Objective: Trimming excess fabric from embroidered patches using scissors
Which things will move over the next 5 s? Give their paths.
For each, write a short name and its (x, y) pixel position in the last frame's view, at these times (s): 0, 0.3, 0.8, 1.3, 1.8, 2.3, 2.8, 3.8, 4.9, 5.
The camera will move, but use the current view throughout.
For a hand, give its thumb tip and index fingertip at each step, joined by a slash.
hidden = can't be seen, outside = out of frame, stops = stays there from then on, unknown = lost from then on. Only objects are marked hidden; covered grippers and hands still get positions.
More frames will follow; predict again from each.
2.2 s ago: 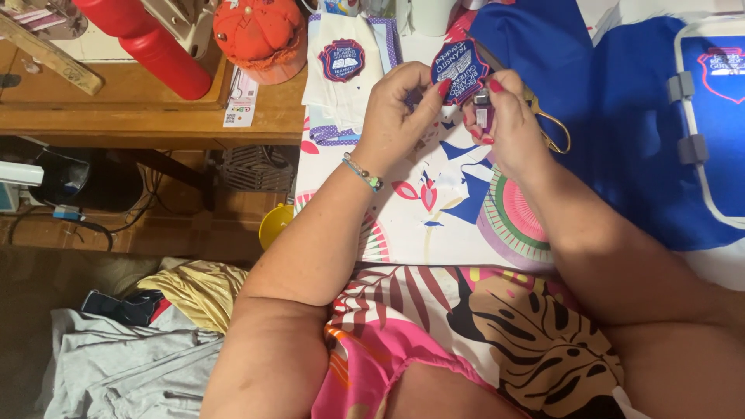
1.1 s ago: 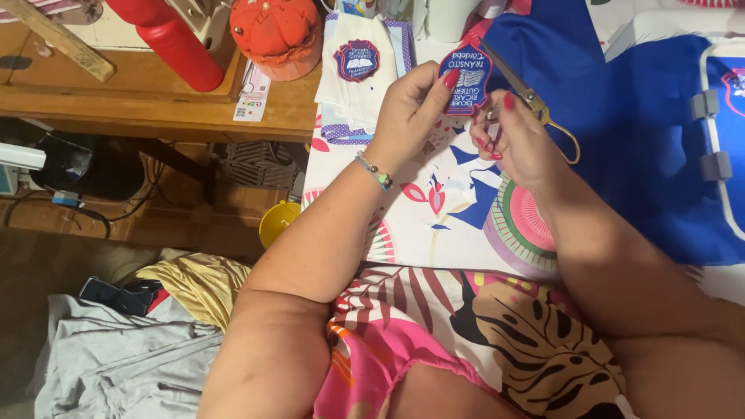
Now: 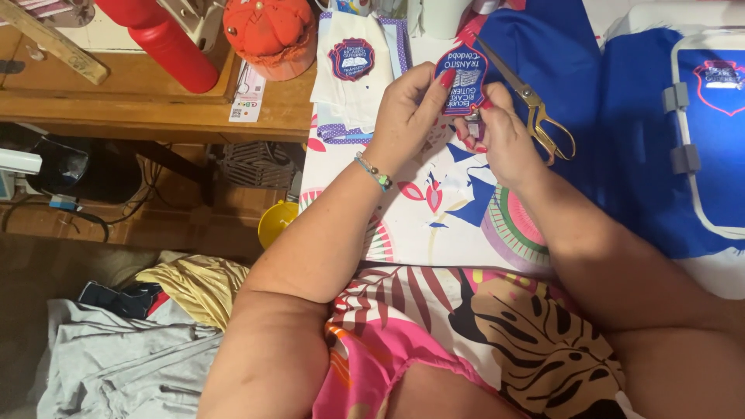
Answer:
blue embroidered shield patch with pink border: (461, 80) (462, 82) (470, 73) (473, 74) (472, 79) (473, 85) (474, 96) (461, 80) (474, 82) (474, 82)
small purple lighter: (475, 126) (480, 120) (496, 121) (477, 126) (483, 123) (487, 118) (522, 99) (480, 124) (461, 140) (465, 137)
left hand: (448, 76)/(440, 104) (449, 78)/(441, 105) (451, 78)/(449, 99) (452, 80)/(450, 98) (455, 82)/(449, 105) (457, 88)/(455, 107) (462, 101)/(449, 109) (440, 77)/(436, 96) (453, 80)/(451, 104) (453, 82)/(448, 106)
right hand: (480, 110)/(469, 104) (502, 81)/(473, 88) (511, 79)/(489, 111) (481, 106)/(467, 107) (486, 105)/(470, 110) (500, 100)/(481, 99) (496, 91)/(509, 106) (489, 117)/(473, 116) (465, 122)/(458, 142) (466, 117)/(459, 139)

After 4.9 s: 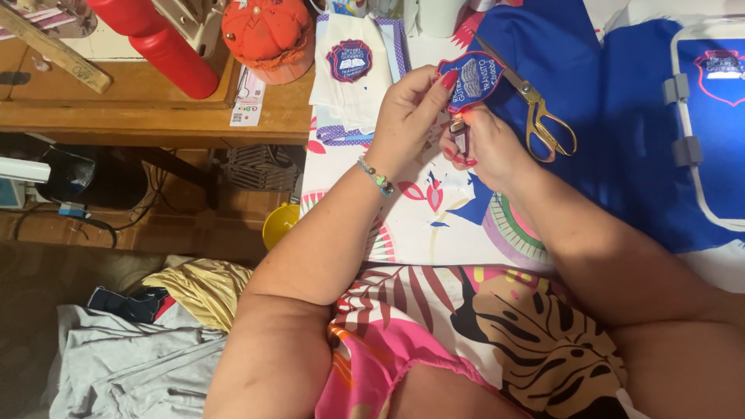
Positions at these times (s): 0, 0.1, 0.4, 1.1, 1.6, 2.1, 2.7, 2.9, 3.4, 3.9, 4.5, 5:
blue embroidered shield patch with pink border: (470, 80) (470, 81) (470, 82) (466, 83) (467, 84) (468, 88) (462, 100) (471, 102) (462, 85) (458, 93) (461, 86) (457, 84)
small purple lighter: (460, 139) (463, 136) (472, 131) (490, 120) (490, 118) (497, 113) (511, 95) (524, 95) (492, 124) (476, 131) (484, 125) (492, 116)
left hand: (449, 80)/(447, 103) (449, 81)/(445, 105) (448, 80)/(445, 105) (443, 82)/(444, 99) (447, 81)/(452, 97) (447, 84)/(449, 102) (452, 90)/(448, 111) (465, 104)/(464, 102) (452, 86)/(450, 88) (458, 96)/(462, 93) (454, 86)/(445, 92) (451, 85)/(441, 91)
right hand: (463, 121)/(457, 141) (464, 116)/(458, 138) (471, 116)/(468, 134) (494, 110)/(483, 111) (495, 102)/(485, 102) (504, 90)/(491, 92) (489, 88)/(490, 95) (495, 94)/(500, 105) (499, 76)/(488, 118) (479, 100)/(460, 112) (487, 104)/(474, 102) (511, 70)/(486, 93)

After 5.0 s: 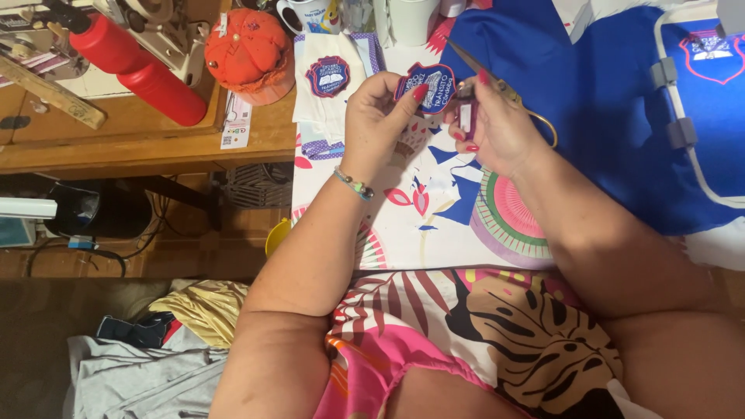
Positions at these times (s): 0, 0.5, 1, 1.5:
blue embroidered shield patch with pink border: (427, 88) (439, 101) (440, 126) (443, 131)
small purple lighter: (466, 116) (480, 89) (496, 60) (496, 60)
left hand: (421, 90)/(412, 97) (429, 100)/(429, 95) (433, 101)/(435, 122) (439, 104)/(436, 118)
right hand: (480, 70)/(459, 94) (489, 74)/(476, 86) (430, 155)/(433, 144) (460, 117)/(466, 113)

